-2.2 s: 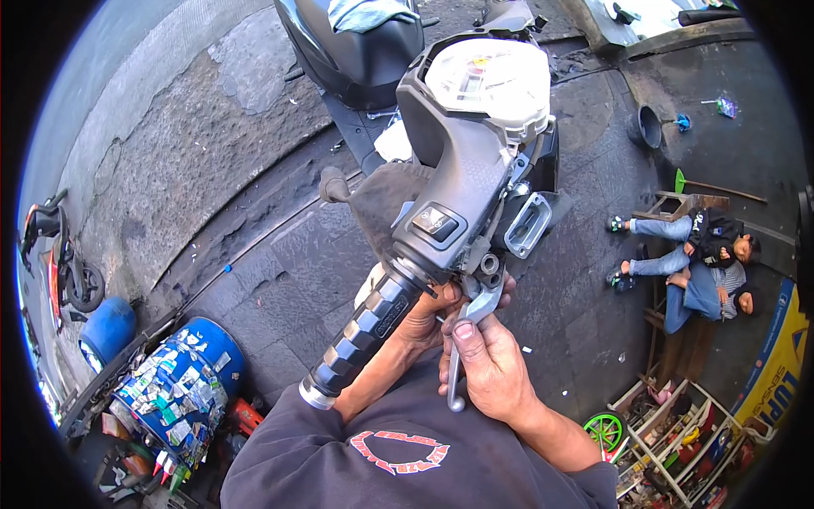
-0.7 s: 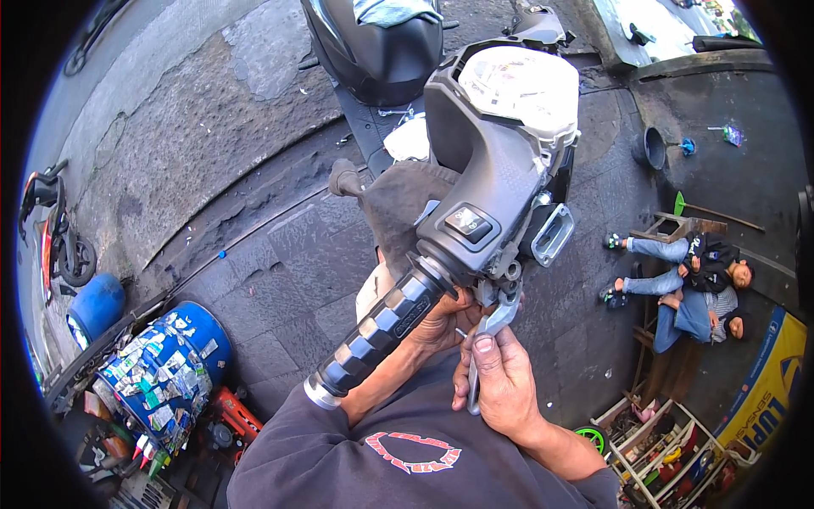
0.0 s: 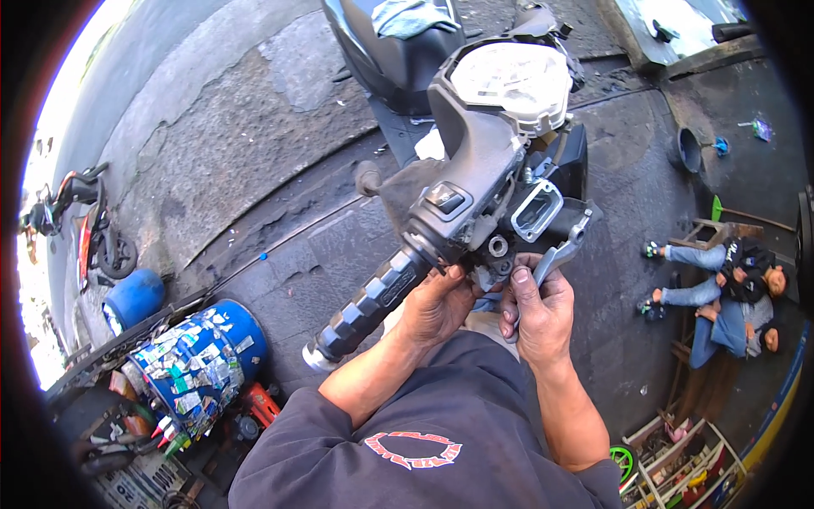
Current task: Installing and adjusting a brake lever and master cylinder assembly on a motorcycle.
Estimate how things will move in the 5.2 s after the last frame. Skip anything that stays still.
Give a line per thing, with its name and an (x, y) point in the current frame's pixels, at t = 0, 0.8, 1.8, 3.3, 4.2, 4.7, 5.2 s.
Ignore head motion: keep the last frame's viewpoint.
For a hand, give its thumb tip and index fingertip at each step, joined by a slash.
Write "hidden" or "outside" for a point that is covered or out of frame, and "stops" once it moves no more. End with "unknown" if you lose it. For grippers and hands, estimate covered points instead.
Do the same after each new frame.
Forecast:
silver brake lever: (549, 262) (547, 269) (546, 254) (457, 301) (457, 295) (462, 296) (478, 304)
left hand: (455, 266)/(477, 230) (452, 272)/(464, 237) (481, 297)/(399, 237) (445, 261)/(427, 230) (442, 260)/(487, 270) (452, 264)/(488, 271) (460, 263)/(512, 272)
right hand: (522, 267)/(513, 267) (493, 281)/(498, 258) (494, 277)/(498, 263) (460, 298)/(422, 316) (460, 292)/(422, 312) (466, 293)/(433, 318) (479, 296)/(442, 317)

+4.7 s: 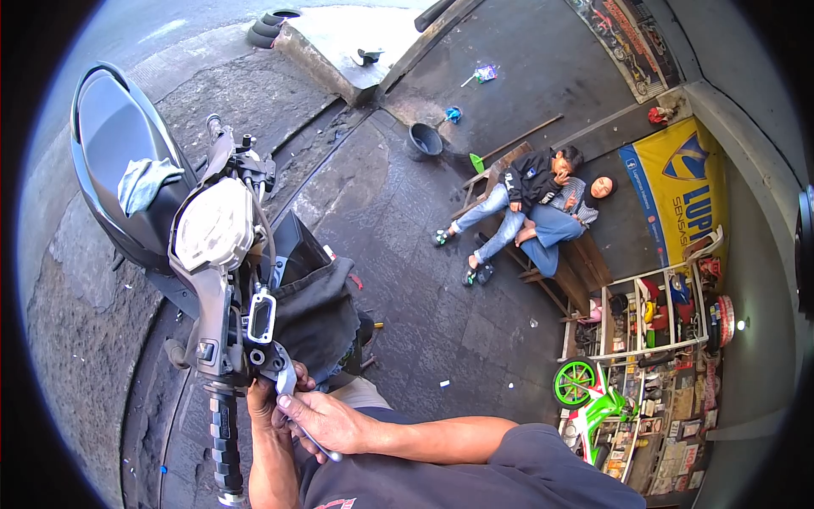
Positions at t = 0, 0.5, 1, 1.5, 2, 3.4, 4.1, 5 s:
silver brake lever: (285, 397) (298, 395) (298, 403) (303, 409) (306, 414) (284, 406) (281, 411) (239, 428)
left hand: (259, 382)/(291, 367) (265, 377)/(308, 355) (266, 363)/(309, 365) (271, 384)/(300, 357) (269, 392)/(305, 372) (253, 379)/(300, 411) (289, 403)/(286, 408) (263, 420)/(216, 430)
right hand: (282, 394)/(284, 425) (291, 389)/(288, 420) (291, 396)/(289, 425) (300, 389)/(295, 420) (297, 399)/(291, 428) (294, 366)/(285, 355) (288, 364)/(277, 353) (261, 412)/(245, 401)

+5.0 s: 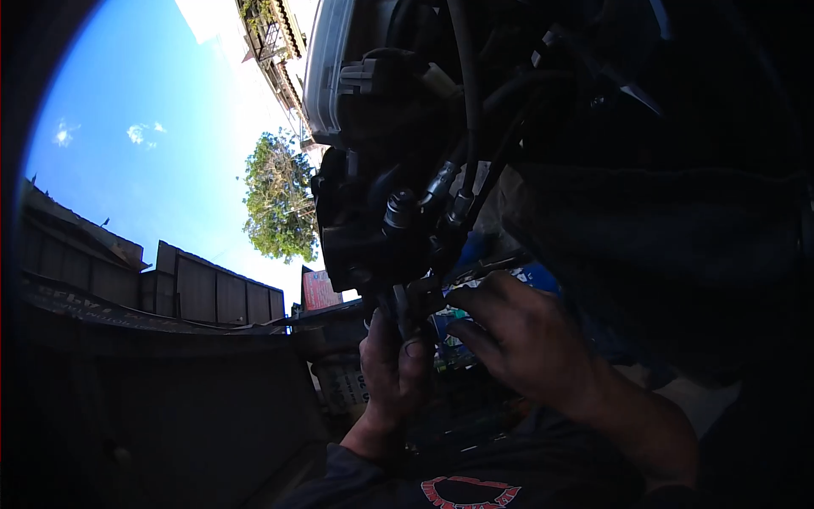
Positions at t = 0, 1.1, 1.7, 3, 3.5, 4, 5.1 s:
silver brake lever: (406, 318) (398, 335) (405, 324) (492, 356) (491, 383) (480, 414) (481, 475)
left hand: (415, 341)/(410, 296) (406, 356)/(405, 315) (407, 348)/(398, 301) (480, 295)/(539, 321) (487, 315)/(531, 301) (467, 308)/(486, 312) (485, 448)/(537, 457)
right hand: (463, 327)/(461, 303) (458, 319)/(447, 290) (457, 321)/(452, 291) (520, 315)/(533, 300) (509, 375)/(537, 331) (469, 393)/(550, 370) (452, 488)/(543, 421)

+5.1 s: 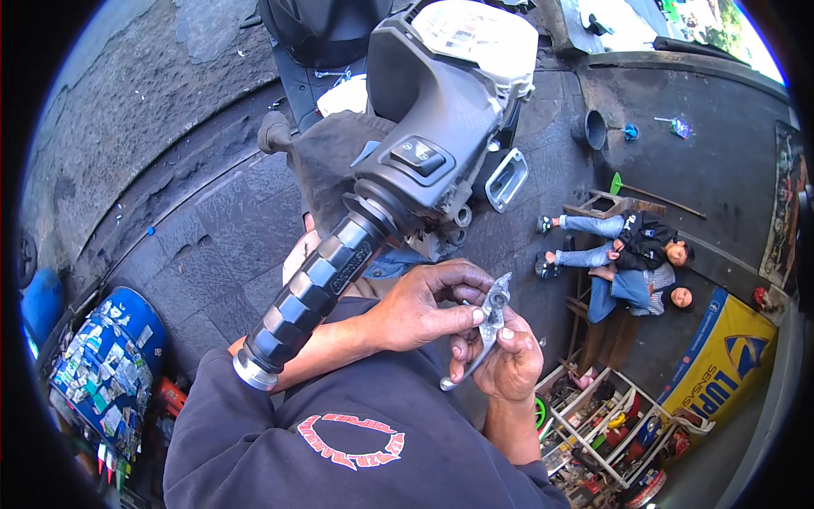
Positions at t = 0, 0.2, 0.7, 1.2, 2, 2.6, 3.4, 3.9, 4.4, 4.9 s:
silver brake lever: (487, 331) (489, 334) (480, 332) (490, 317) (493, 311) (494, 311) (483, 318) (471, 309) (470, 311) (435, 338)
small metal pivot bolt: hidden hidden (530, 343) (516, 341) (516, 335) (517, 333) (509, 339) (499, 330) (496, 332) (458, 361)
left hand: (480, 313)/(492, 290) (481, 318)/(485, 299) (481, 319)/(482, 297) (480, 328)/(482, 303) (481, 326)/(488, 298) (479, 323)/(490, 295) (466, 325)/(488, 304) (461, 318)/(484, 299) (452, 319)/(477, 304) (428, 347)/(444, 332)
right hand: (506, 334)/(463, 290) (508, 332)/(477, 295) (499, 336)/(521, 315) (496, 334)/(504, 321) (501, 326)/(511, 324) (500, 328)/(508, 323) (492, 333)/(506, 322) (490, 327)/(498, 312) (481, 335)/(492, 321) (451, 359)/(458, 350)

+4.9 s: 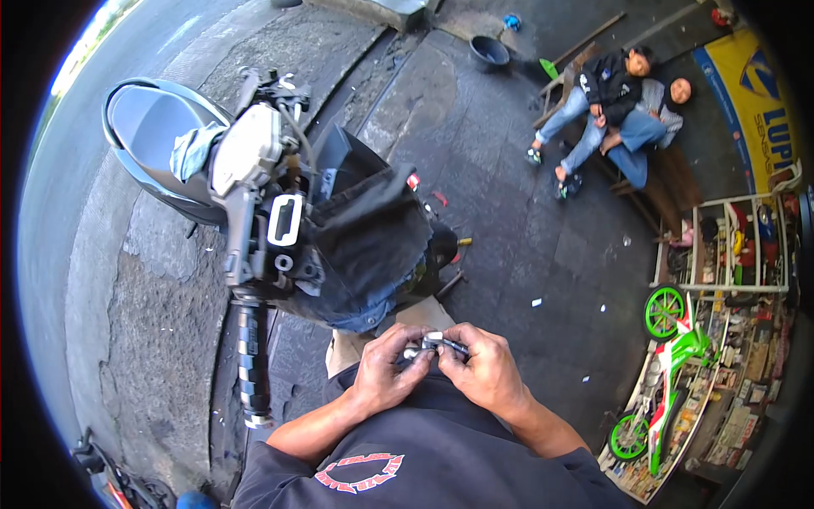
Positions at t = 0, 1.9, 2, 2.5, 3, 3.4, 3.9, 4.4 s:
silver brake lever: (426, 341) (405, 345) (406, 345) (407, 350) stops
yellow and black screwdriver: hidden (428, 311) (422, 328) (408, 346) stops
left hand: (426, 351)/(428, 331) (401, 346)/(408, 340) (403, 347)/(411, 340) (404, 353)/(413, 346) stops
right hand: (445, 349)/(449, 337) (425, 311)/(422, 304) (421, 327)/(417, 319) (408, 348)/(406, 339) stops

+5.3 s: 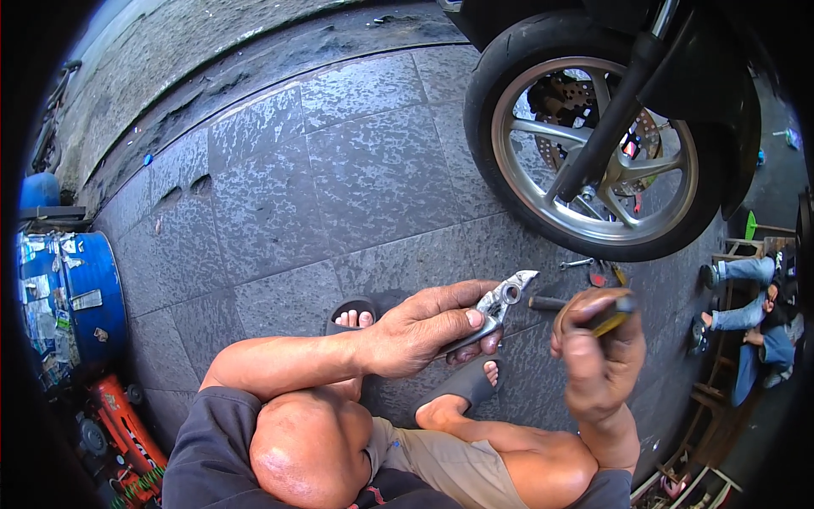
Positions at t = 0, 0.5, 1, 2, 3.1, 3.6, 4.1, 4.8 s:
silver brake lever: (491, 312) (497, 305) (501, 306) (473, 272) (479, 279) (474, 277) (476, 276) (481, 278)
yellow and black screwdriver: (598, 323) (524, 336) (511, 346) (587, 332) (544, 376) (533, 367) (548, 366) (537, 366)
left hand: (486, 309)/(516, 296) (491, 306)/(515, 300) (498, 311)/(511, 304) (470, 276)/(480, 258) (482, 301)/(496, 277) (484, 297)/(494, 272) (474, 293)/(497, 262) (479, 291)/(499, 262)
right hand: (576, 338)/(585, 310) (521, 328)/(517, 303) (492, 335)/(514, 315) (575, 345)/(579, 311) (505, 350)/(516, 336) (474, 370)/(505, 312) (501, 347)/(519, 327) (490, 345)/(509, 319)

